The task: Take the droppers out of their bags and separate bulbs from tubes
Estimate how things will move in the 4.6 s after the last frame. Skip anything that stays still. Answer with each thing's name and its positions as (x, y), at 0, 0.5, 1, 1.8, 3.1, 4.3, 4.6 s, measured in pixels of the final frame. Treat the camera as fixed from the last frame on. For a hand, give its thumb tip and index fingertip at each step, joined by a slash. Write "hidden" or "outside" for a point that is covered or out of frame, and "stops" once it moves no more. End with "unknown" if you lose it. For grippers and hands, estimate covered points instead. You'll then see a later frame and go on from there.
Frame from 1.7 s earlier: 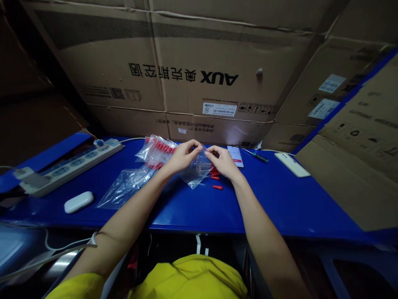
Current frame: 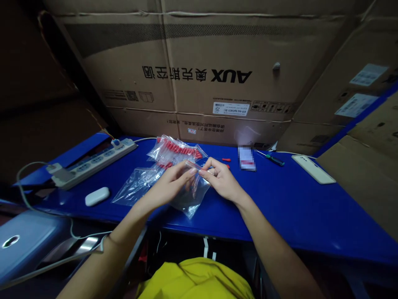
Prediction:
empty clear zip bag: (190, 191) (132, 186) (130, 188) stops
clear zip bag: (163, 168) (163, 168) (165, 167) (205, 154) (199, 169) (197, 171) (197, 168)
bunch of red-bulb droppers: (165, 166) (165, 166) (167, 166) (193, 157) (204, 170) (205, 170) (204, 167)
left hand: (198, 170)/(196, 178) (130, 171)/(124, 166) (172, 172)/(167, 169) (178, 157)/(181, 158) (208, 154)/(203, 164) (205, 160)/(199, 164) (205, 151)/(202, 158)
right hand: (197, 170)/(204, 174) (198, 167)/(197, 168) (203, 161)/(200, 162) (203, 148)/(193, 159) (204, 160)/(209, 161) (214, 168)/(206, 163) (215, 166)/(204, 158)

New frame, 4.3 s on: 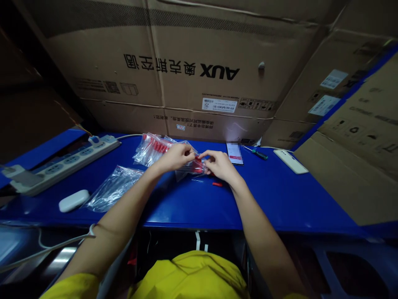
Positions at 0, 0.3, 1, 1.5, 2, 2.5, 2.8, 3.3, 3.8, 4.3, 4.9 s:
clear zip bag: (190, 167) (190, 163) (199, 147) (196, 147) (194, 149) (193, 148) (194, 145) (193, 147) (193, 143) (195, 138) (197, 139)
bunch of red-bulb droppers: (196, 166) (195, 163) (203, 147) (202, 149) (202, 152) stops
left hand: (195, 156)/(189, 161) (195, 148)/(192, 155) (199, 144)/(191, 140) (198, 144)/(186, 138) (198, 144)/(186, 140) (200, 146)/(189, 141) (201, 152)/(197, 135) (198, 160)/(198, 135) (197, 151)/(195, 129) (198, 147)/(195, 144) (199, 150)/(200, 131)
right hand: (204, 164)/(197, 160) (205, 162)/(194, 154) (208, 152)/(211, 139) (202, 159)/(210, 146) (203, 160)/(205, 151) (202, 162)/(203, 157) (204, 160)/(205, 159) (201, 163)/(203, 160) (198, 158)/(200, 154) (200, 153)/(201, 155) (200, 158)/(202, 157)

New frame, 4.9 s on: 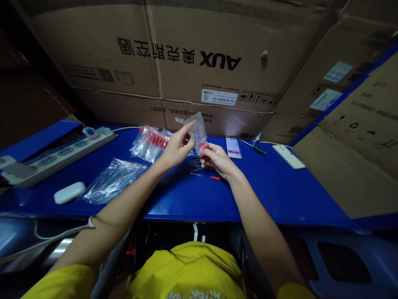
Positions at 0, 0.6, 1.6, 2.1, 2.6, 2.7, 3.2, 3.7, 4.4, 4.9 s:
clear zip bag: (196, 131) (192, 130) (188, 134) (189, 133) (192, 134) (193, 136) (200, 137) (202, 154) (192, 159) (190, 159)
bunch of red-bulb droppers: (203, 147) (207, 151) (210, 167) (209, 167) (209, 167) (209, 167) (209, 167) (209, 167) hidden hidden
single red-bulb dropper: hidden hidden hidden hidden hidden hidden hidden (211, 170) (210, 176) (206, 177)
left hand: (197, 144)/(199, 124) (192, 137)/(192, 131) (188, 140)/(184, 127) (189, 142)/(185, 129) (192, 142)/(186, 127) (193, 143)/(188, 128) (204, 150)/(197, 130) (200, 142)/(197, 145) (198, 138)/(195, 144) (195, 136)/(190, 143)
right hand: (198, 151)/(200, 151) (202, 155)/(208, 158) (212, 174)/(213, 169) (209, 173)/(215, 168) (211, 163)/(212, 161) (211, 161)/(212, 161) (213, 141)/(216, 142) (213, 141)/(211, 144) (207, 153)/(204, 151) (210, 174)/(211, 173)

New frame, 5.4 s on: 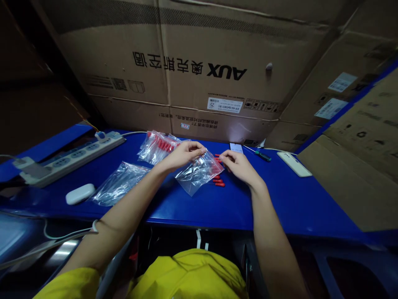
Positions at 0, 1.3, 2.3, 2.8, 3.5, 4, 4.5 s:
clear zip bag: (199, 172) (201, 175) (201, 179) (198, 175) (125, 183) stops
left hand: (208, 151)/(206, 154) (209, 155)/(206, 158) (207, 161)/(203, 161) (203, 158)/(196, 159) (124, 162)/(120, 154) (144, 179)/(136, 165) (146, 176)/(133, 165)
right hand: (218, 159)/(218, 162) (207, 160)/(210, 162) (205, 162)/(208, 164) (205, 162)/(209, 164) (195, 158)/(193, 155) (209, 151)/(200, 152) (199, 152)/(194, 151)

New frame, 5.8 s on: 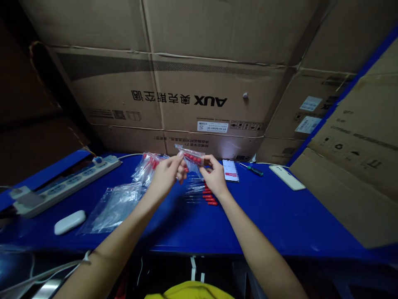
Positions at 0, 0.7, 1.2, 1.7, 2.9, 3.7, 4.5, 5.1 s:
clear zip bag: (191, 159) (186, 176) (190, 180) (191, 180) (194, 180) (195, 176) (188, 163) (189, 163)
bunch of red-bulb droppers: (193, 159) (189, 171) (194, 177) (196, 178) (198, 175) (200, 175) (191, 169) (195, 170)
left hand: (184, 153)/(184, 169) (193, 159)/(190, 167) (196, 170)/(194, 176) (196, 171)/(194, 176) (197, 168)/(190, 173) (195, 158)/(191, 172) (193, 157)/(189, 157) (193, 166)/(191, 162)
right hand: (199, 166)/(199, 162) (187, 175)/(191, 172) (195, 167)/(198, 170) (198, 169)/(200, 171) (200, 168)/(204, 173) (207, 174)/(199, 168) (198, 175)/(196, 167) (196, 171)/(200, 169)

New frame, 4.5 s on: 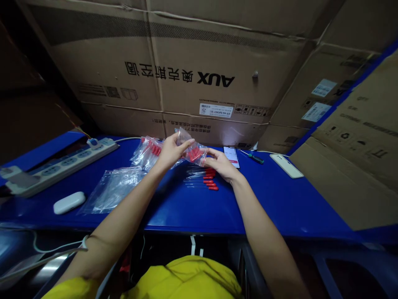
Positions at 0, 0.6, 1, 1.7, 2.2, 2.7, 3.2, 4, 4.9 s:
clear zip bag: (190, 148) (191, 147) (192, 147) (183, 144) (183, 138) (193, 145) (205, 149) (196, 149) (154, 199)
bunch of red-bulb droppers: (193, 154) (197, 154) (200, 157) (208, 157) (205, 165) (207, 166) (209, 168) stops
left hand: (195, 141)/(191, 141) (195, 151)/(193, 147) (197, 153)/(191, 145) (184, 141)/(182, 133) (182, 140)/(177, 135) (195, 150)/(188, 142) (207, 153)/(203, 144) (184, 135)/(183, 139) (154, 171)/(145, 184)
right hand: (200, 160)/(198, 152) (198, 156)/(202, 154) (195, 161)/(198, 157) (204, 162)/(209, 160) (206, 170)/(204, 166) (203, 169)/(205, 165) (220, 140)/(219, 145) (211, 148)/(213, 149) (160, 178)/(159, 170)

